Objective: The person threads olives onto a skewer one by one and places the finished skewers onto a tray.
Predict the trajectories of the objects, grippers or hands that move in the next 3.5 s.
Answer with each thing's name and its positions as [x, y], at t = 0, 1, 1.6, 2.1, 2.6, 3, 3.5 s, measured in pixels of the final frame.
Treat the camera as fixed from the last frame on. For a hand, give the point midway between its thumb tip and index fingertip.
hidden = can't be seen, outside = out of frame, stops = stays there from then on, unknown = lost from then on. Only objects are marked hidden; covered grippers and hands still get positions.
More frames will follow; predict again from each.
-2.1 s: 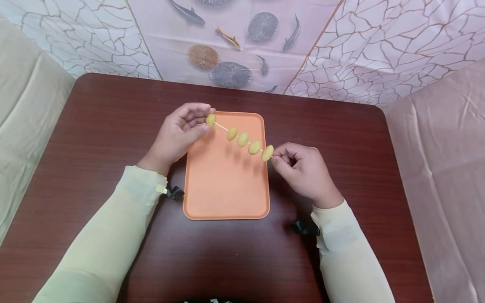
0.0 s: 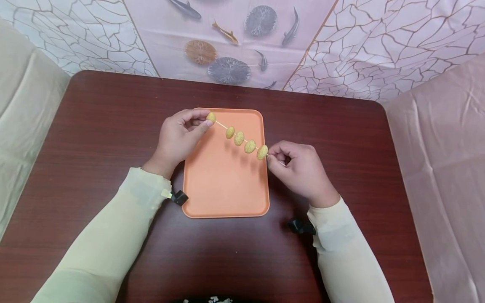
wooden skewer with green olives: [239, 138] [237, 136] [234, 136] [233, 136] [232, 140] [228, 146] [242, 139]
green olive: [211, 118] [211, 117] [215, 119] [216, 120] [217, 124] [218, 128] [233, 123]
left hand: [216, 117] [216, 116] [220, 119] [222, 120] [223, 123] [224, 127] [222, 128]
right hand: [273, 159] [272, 156] [266, 157] [265, 156] [261, 165] [253, 175] [263, 168]

